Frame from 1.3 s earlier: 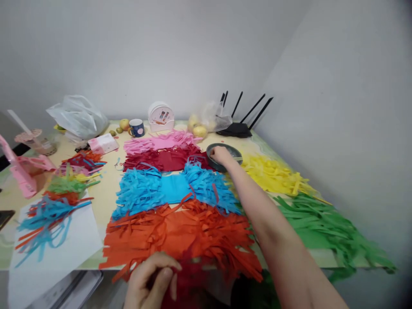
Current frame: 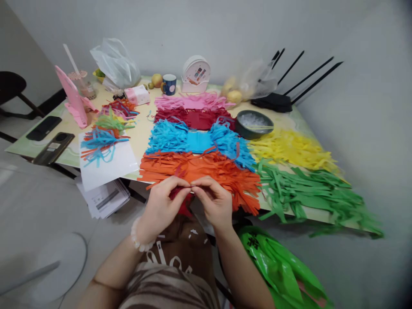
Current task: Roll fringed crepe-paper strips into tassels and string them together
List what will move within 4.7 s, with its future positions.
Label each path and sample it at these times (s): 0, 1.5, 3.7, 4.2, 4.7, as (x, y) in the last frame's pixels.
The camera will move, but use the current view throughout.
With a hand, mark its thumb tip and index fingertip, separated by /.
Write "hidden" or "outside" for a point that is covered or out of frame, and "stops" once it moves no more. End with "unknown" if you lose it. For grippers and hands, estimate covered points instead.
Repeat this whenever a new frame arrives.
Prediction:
dark red crepe-paper tassel: (183, 199) (172, 210) (97, 152) stops
smartphone in dark olive case: (54, 149) (54, 149) (60, 175) (54, 145) (55, 149)
left hand: (189, 189)/(191, 190) (155, 190)/(155, 196) (29, 174)/(57, 165) (62, 147)/(55, 144) unknown
right hand: (193, 186)/(191, 186) (178, 186)/(177, 184) unknown

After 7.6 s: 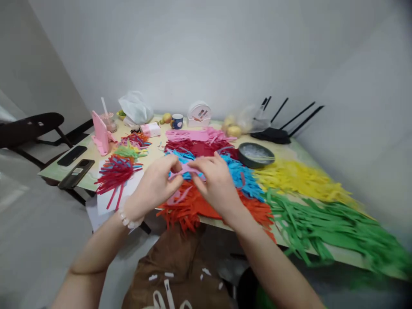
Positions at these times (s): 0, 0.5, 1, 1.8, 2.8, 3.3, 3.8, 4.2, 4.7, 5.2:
pink fringed crepe-paper strip: (185, 173) (214, 197) (216, 207) (212, 202) (214, 199) (213, 208) (210, 210) (212, 212) stops
left hand: (177, 172)/(177, 175) (197, 185)/(195, 189) (189, 217)/(206, 199) (208, 202)/(193, 200) (203, 199)/(191, 201) (195, 201)/(200, 200) (196, 204)/(192, 205) (198, 208)/(197, 209) (198, 209)/(202, 209) (202, 214)/(195, 211)
right hand: (191, 175)/(186, 166) (231, 191)/(229, 192) (244, 206)/(244, 217) (224, 199)/(231, 206) (227, 203)/(244, 207) (235, 210)/(230, 208) (238, 221)/(223, 220) (230, 218)/(226, 214) (232, 221)/(226, 218) (230, 223)/(223, 215)

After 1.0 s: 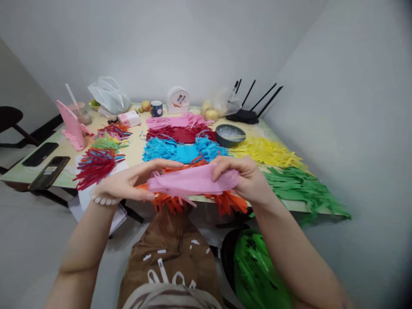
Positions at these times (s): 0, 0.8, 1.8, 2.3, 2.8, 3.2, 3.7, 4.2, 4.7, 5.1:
pink fringed crepe-paper strip: (192, 180) (187, 179) (188, 175) (189, 179) (188, 181) (190, 184) (193, 183) (194, 186) (196, 184) (197, 188)
left hand: (167, 192)/(182, 174) (186, 179)/(173, 180) (181, 177)/(171, 180) (174, 180)/(179, 179) (175, 182)/(173, 184) (179, 186)/(178, 188) (178, 187)/(182, 186) (182, 191)/(176, 189) (181, 189)/(186, 188) (179, 197)/(182, 202)
right hand: (215, 175)/(215, 184) (200, 174)/(206, 179) (202, 176)/(216, 178) (210, 181)/(206, 181) (212, 190)/(200, 191) (206, 190)/(203, 187) (208, 192)/(203, 190) (206, 194)/(201, 189) (207, 193)/(204, 190) (210, 196)/(206, 196)

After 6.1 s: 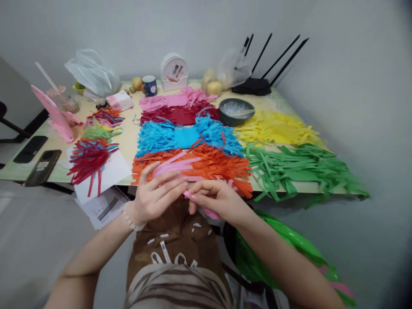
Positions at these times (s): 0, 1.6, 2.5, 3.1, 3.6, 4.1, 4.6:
pink fringed crepe-paper strip: (187, 193) (181, 169) (166, 190) (166, 197) (169, 197) (169, 196) (161, 207)
left hand: (180, 194)/(190, 191) (183, 175)/(184, 184) (176, 186)/(177, 190) (175, 188)/(176, 190) (177, 191)/(177, 185) (180, 192)/(179, 189) (164, 194)/(168, 200)
right hand: (186, 197)/(186, 203) (221, 104)/(223, 104) (176, 183)/(178, 183) (176, 186)/(178, 186) (179, 186)/(181, 187) (181, 184)/(183, 185) (176, 187)/(176, 187)

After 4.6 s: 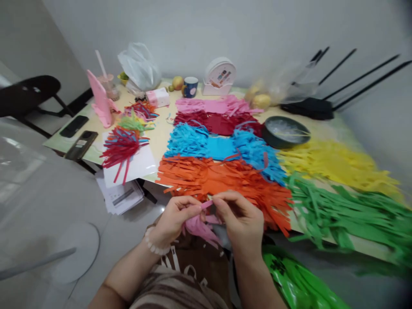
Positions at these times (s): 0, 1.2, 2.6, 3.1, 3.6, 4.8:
pink fringed crepe-paper strip: (202, 220) hidden hidden hidden (111, 149) (111, 149)
yellow fringed crepe-paper strip: (338, 169) (338, 169) (329, 141) (322, 140) (252, 45) (215, 169)
left hand: (197, 203)/(196, 209) (257, 161)/(249, 158) (333, 142)/(322, 138) (347, 119)/(346, 121) (231, 39)/(230, 43) (201, 172)/(205, 169)
right hand: (212, 199)/(211, 199) (393, 189)/(377, 185) (355, 143)/(352, 144) (318, 149)/(322, 143) (348, 147)/(350, 146) (228, 185)/(222, 167)

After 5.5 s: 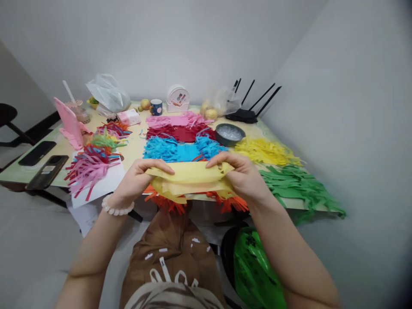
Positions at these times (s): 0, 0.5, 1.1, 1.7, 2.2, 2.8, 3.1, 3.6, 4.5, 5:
left hand: (164, 174)/(172, 175) (175, 171)/(176, 173) (181, 175)/(168, 179) (181, 172)/(169, 175) (166, 172)/(173, 176) (176, 174)/(173, 167) (177, 173)/(169, 174) (176, 173)/(176, 175) (179, 175)/(181, 174) (175, 184)/(181, 188)
right hand: (214, 171)/(207, 170) (223, 173)/(217, 181) (198, 172)/(201, 175) (202, 169)/(207, 171) (208, 171)/(211, 177) (204, 170)/(205, 165) (203, 174)/(208, 174) (209, 174)/(205, 175) (208, 177)/(205, 173) (210, 181)/(206, 181)

